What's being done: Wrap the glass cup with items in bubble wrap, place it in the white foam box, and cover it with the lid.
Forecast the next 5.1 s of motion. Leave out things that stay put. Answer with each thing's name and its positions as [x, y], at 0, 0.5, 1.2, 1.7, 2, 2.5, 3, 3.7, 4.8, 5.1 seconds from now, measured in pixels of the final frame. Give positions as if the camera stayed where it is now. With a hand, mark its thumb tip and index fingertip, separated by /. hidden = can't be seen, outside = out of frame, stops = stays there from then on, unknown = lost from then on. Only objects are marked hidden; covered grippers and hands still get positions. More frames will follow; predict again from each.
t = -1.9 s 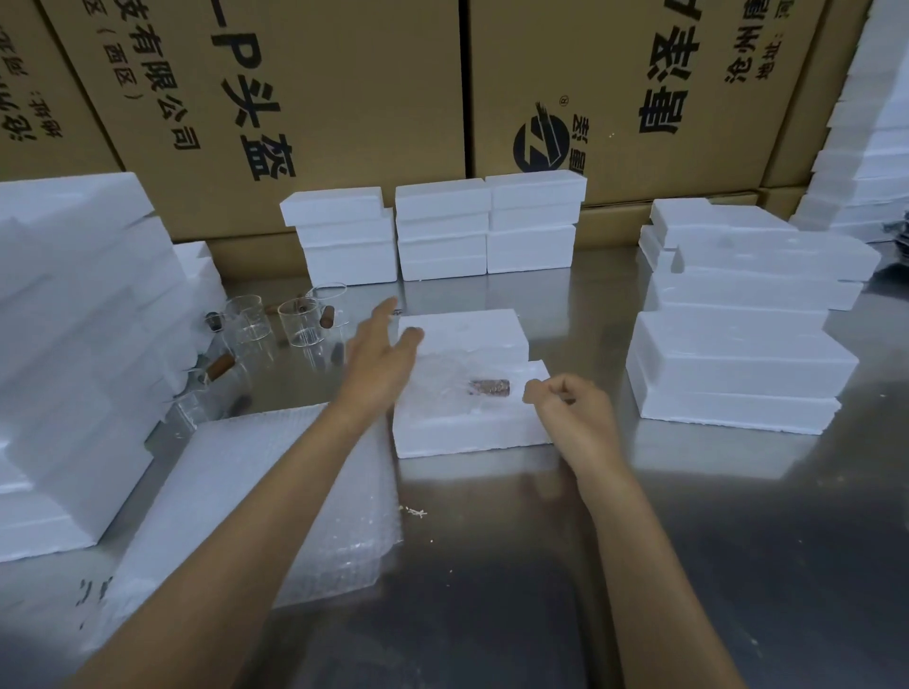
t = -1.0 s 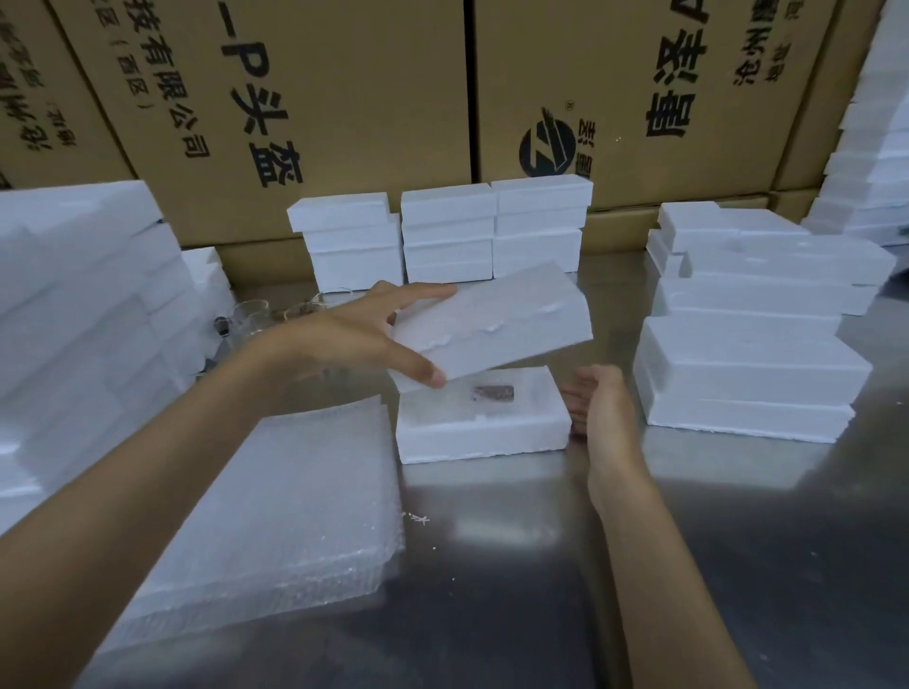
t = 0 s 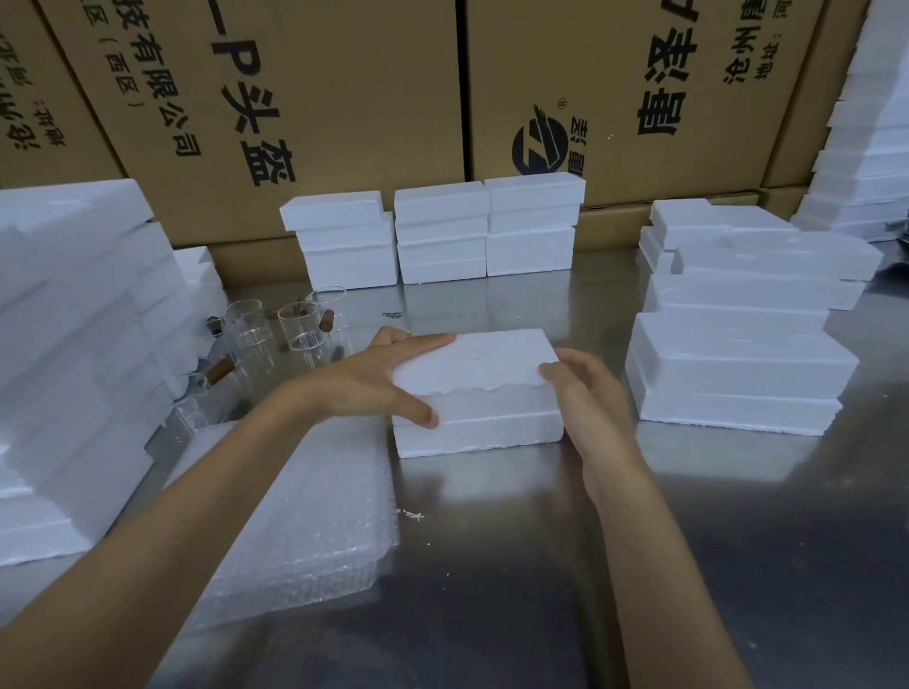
white foam box base: [479, 430] [512, 389] [590, 319] [582, 319] stops
white foam lid: [476, 372] [505, 341] [585, 284] stops
white foam box base: [345, 236] [345, 236] [345, 236] [345, 236] [345, 236] [347, 237] [351, 238] [342, 237] [494, 444] [494, 449]
white foam lid: [332, 210] [332, 210] [332, 210] [332, 210] [332, 210] [331, 211] [341, 209] [332, 208] [482, 397] [489, 404]
left hand: [441, 419]/[457, 335] [482, 393]/[454, 324] [571, 322]/[540, 263] [473, 332]/[446, 275] [326, 253]/[292, 229] [305, 245]/[302, 230] [310, 247]/[308, 231] [290, 244]/[291, 229] [400, 476]/[409, 477] [400, 431]/[399, 390]
right hand: [545, 365]/[546, 354] [572, 371]/[584, 372] [561, 379]/[563, 372] [484, 400]/[490, 374] [384, 276]/[385, 263] [377, 246]/[387, 230] [378, 240]/[396, 227] [380, 242]/[381, 224] [594, 450]/[582, 469] [593, 418]/[574, 396]

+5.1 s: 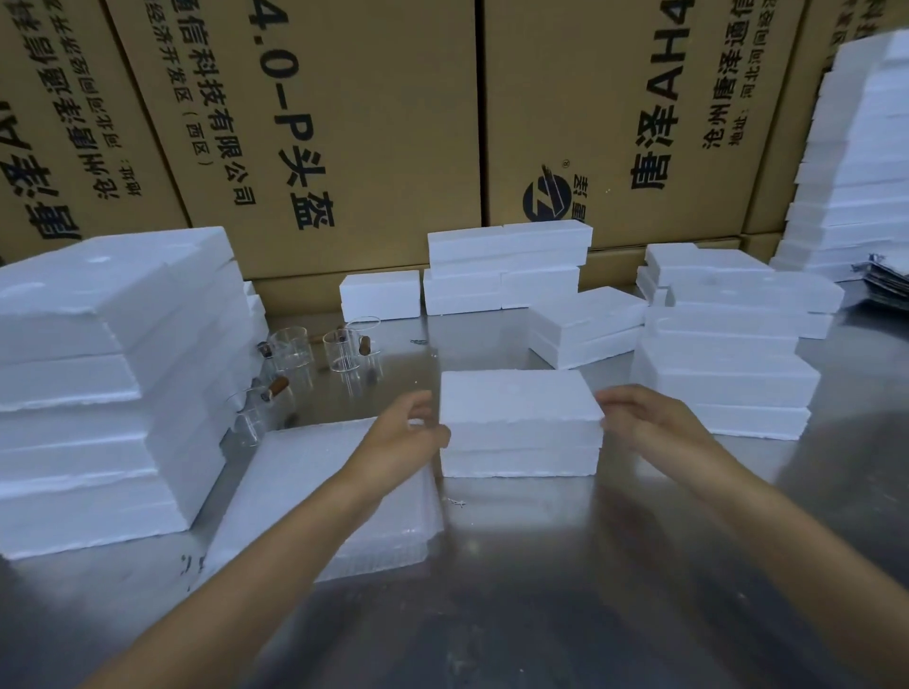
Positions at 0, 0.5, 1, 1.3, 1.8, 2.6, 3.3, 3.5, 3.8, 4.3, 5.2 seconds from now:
white foam lid: [520, 408] [489, 370] [504, 374] stops
glass cup with wooden handle: [365, 338] [365, 338] [365, 338] [365, 337] [385, 324] [452, 381] [426, 412] [440, 378] [448, 374] [411, 390] [427, 407]
bubble wrap bag: [320, 490] [320, 490] [320, 490] [320, 490] [320, 490] [338, 491] [346, 437] [393, 369] [437, 369] [424, 391] [450, 423]
left hand: [447, 429]/[444, 397] [457, 376]/[450, 372] [391, 416]/[397, 418] [397, 410]/[397, 407] [398, 408]/[398, 403] [401, 450]/[395, 462] [424, 404]/[432, 413] [456, 422]/[459, 431] [445, 407]/[463, 415] [356, 360]/[372, 339] [424, 426]/[416, 384]
right hand: [605, 417]/[589, 401] [532, 368]/[533, 379] [411, 337]/[403, 328] [358, 349]/[358, 351] [387, 333]/[386, 334] [472, 410]/[456, 423] [449, 424]/[438, 452] [464, 416]/[464, 429] [456, 410]/[438, 421] [438, 426]/[405, 418] [454, 451]/[420, 450]

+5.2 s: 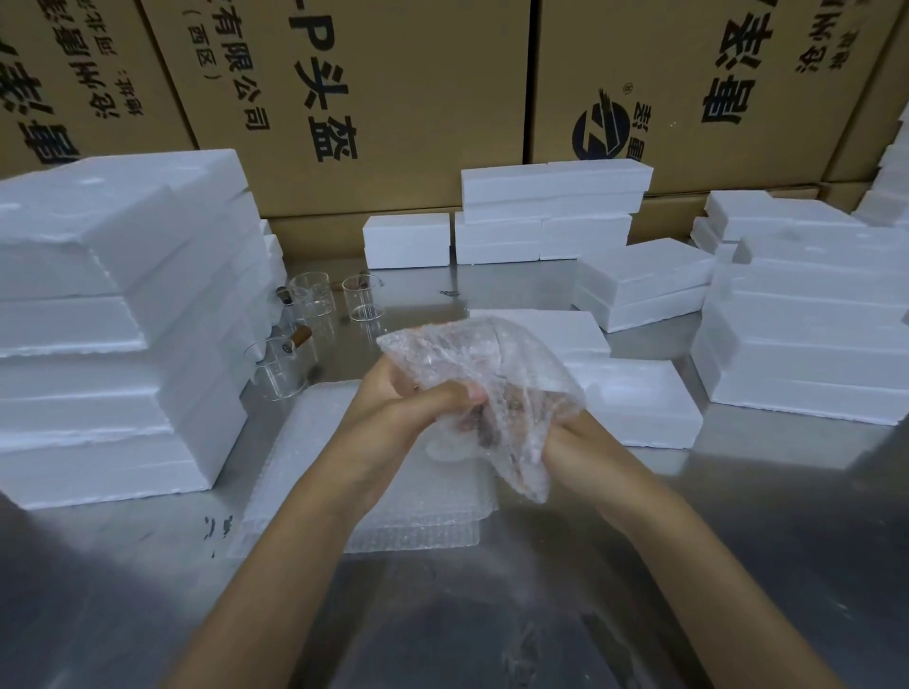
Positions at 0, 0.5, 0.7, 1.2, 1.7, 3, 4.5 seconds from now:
white foam box base: [625, 401] [625, 401] [625, 401] [625, 401] [625, 401] [625, 401] [579, 410]
glass cup with wooden handle: [469, 369] [470, 387] [493, 413] [480, 383] [539, 434] [548, 438] [553, 367]
bubble wrap bag: [490, 386] [498, 397] [522, 420] [502, 397] [561, 427] [557, 431] [563, 368]
left hand: [479, 397]/[464, 344] [483, 389]/[489, 369] [501, 407]/[517, 384] [476, 377]/[494, 344] [547, 454]/[545, 420] [538, 451]/[526, 455] [564, 384]/[557, 328]
right hand: [504, 423]/[466, 420] [517, 353]/[505, 351] [574, 321]/[564, 327] [514, 363]/[492, 356] [578, 412]/[550, 411] [605, 370]/[560, 365] [624, 386]/[635, 353]

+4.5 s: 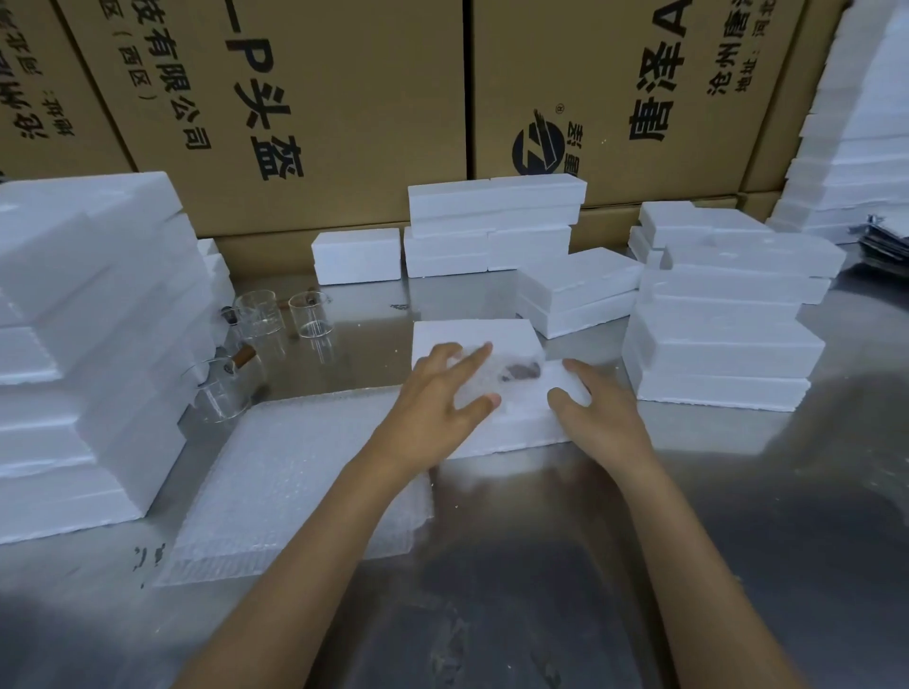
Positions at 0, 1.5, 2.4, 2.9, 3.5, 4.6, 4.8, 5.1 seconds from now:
white foam box base: [511, 415] [513, 432] [533, 416] [553, 375] [607, 363] stops
white foam lid: [477, 338] [512, 374] [529, 364] [578, 321] [606, 320] stops
white foam box base: [358, 271] [358, 271] [358, 271] [358, 271] [358, 271] [347, 274] [351, 269] [396, 298]
white foam lid: [357, 244] [357, 244] [357, 244] [357, 244] [357, 244] [345, 246] [349, 236] [397, 251]
left hand: [496, 390]/[489, 338] [423, 356]/[438, 348] [482, 370]/[467, 353] [548, 322]/[527, 313] [483, 323]/[475, 308] [322, 245]/[317, 253] [323, 234]/[313, 240] [368, 245]/[357, 251]
right hand: [554, 389]/[565, 357] [569, 345]/[583, 355] [598, 333]/[601, 330] [587, 329]/[599, 310] [532, 367]/[521, 351] [389, 272]/[382, 267] [400, 276]/[390, 262] [446, 300]/[451, 279]

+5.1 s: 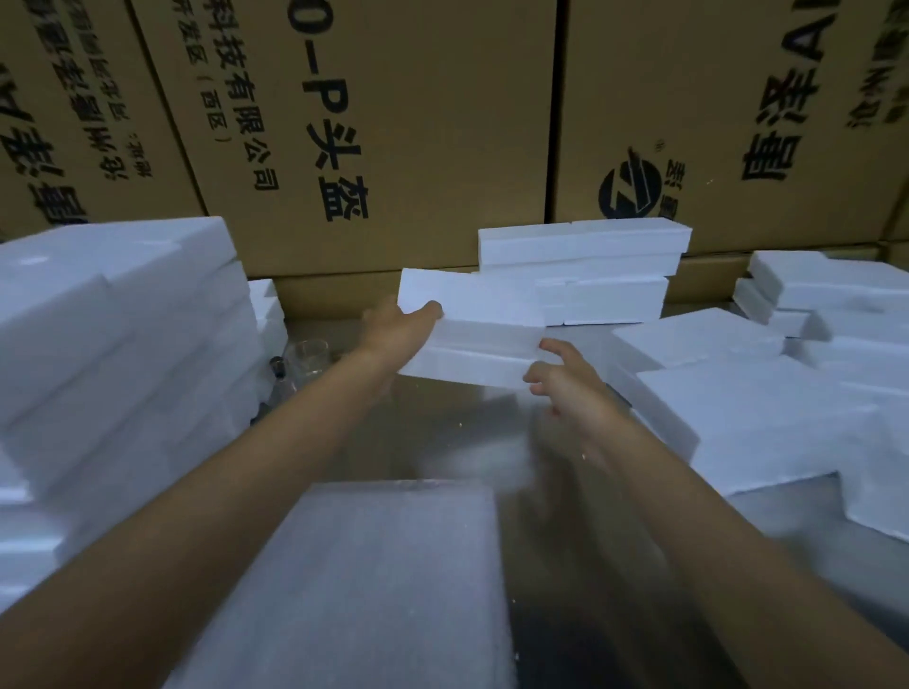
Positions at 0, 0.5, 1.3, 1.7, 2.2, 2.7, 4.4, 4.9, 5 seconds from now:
white foam box base: [469, 367] [647, 627] [617, 570] stops
white foam lid: [472, 308] [656, 540] [525, 430] [537, 431] stops
glass cup with wooden handle: [257, 467] [257, 467] [257, 467] [257, 467] [252, 454] [485, 426] hidden [505, 548] [492, 531]
bubble wrap bag: [362, 590] [362, 590] [362, 590] [362, 590] [362, 590] [382, 575] [552, 505] [545, 507] [539, 507]
left hand: [439, 301]/[424, 306] [557, 500]/[531, 488] [452, 410]/[437, 394] [326, 470]/[344, 475] [356, 479]/[361, 473] [457, 563]/[421, 553] [489, 542]/[469, 451] [469, 510]/[469, 442] [486, 510]/[480, 447]
right hand: [529, 371]/[533, 343] [763, 561]/[762, 582] [592, 433]/[602, 405] [360, 416]/[323, 373] [286, 443]/[279, 428] [508, 445]/[517, 478] unknown

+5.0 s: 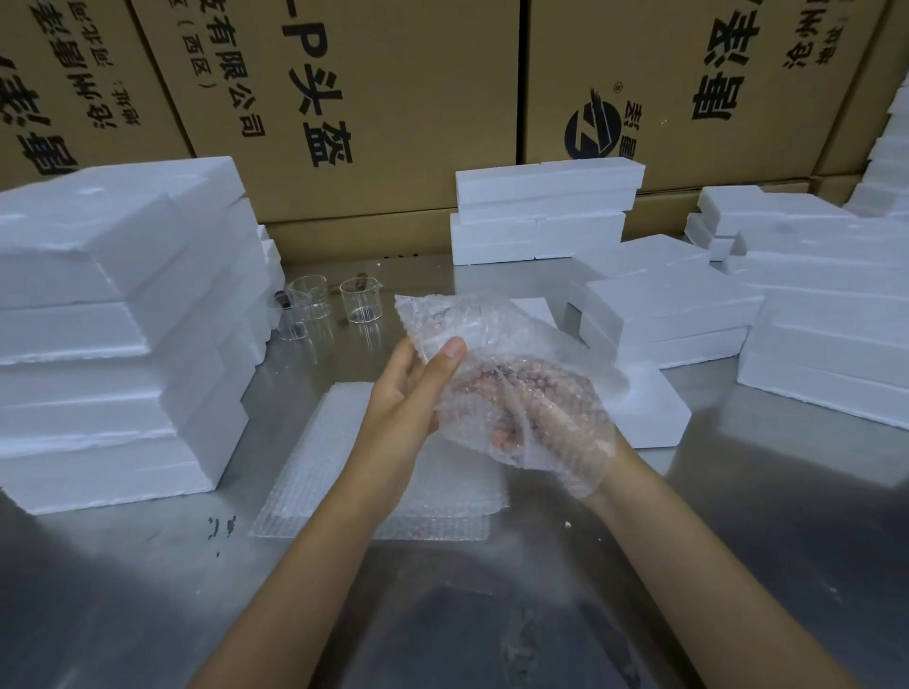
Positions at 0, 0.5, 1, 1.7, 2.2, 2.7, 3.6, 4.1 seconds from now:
white foam box base: [643, 405] [643, 405] [643, 405] [643, 405] [643, 405] [643, 405] [643, 405] [605, 399]
glass cup with wooden handle: [469, 362] [423, 360] [487, 367] [535, 451] [530, 467] [531, 471] [539, 470] [554, 452]
bubble wrap bag: [508, 384] [468, 354] [526, 353] [538, 429] [531, 457] [534, 466] [540, 463] [566, 453]
left hand: [464, 343]/[460, 319] [414, 329]/[421, 318] [489, 373]/[505, 355] [542, 433]/[525, 387] [527, 433]/[528, 425] [553, 482]/[538, 460] [572, 495]/[566, 463] [578, 471]/[564, 454]

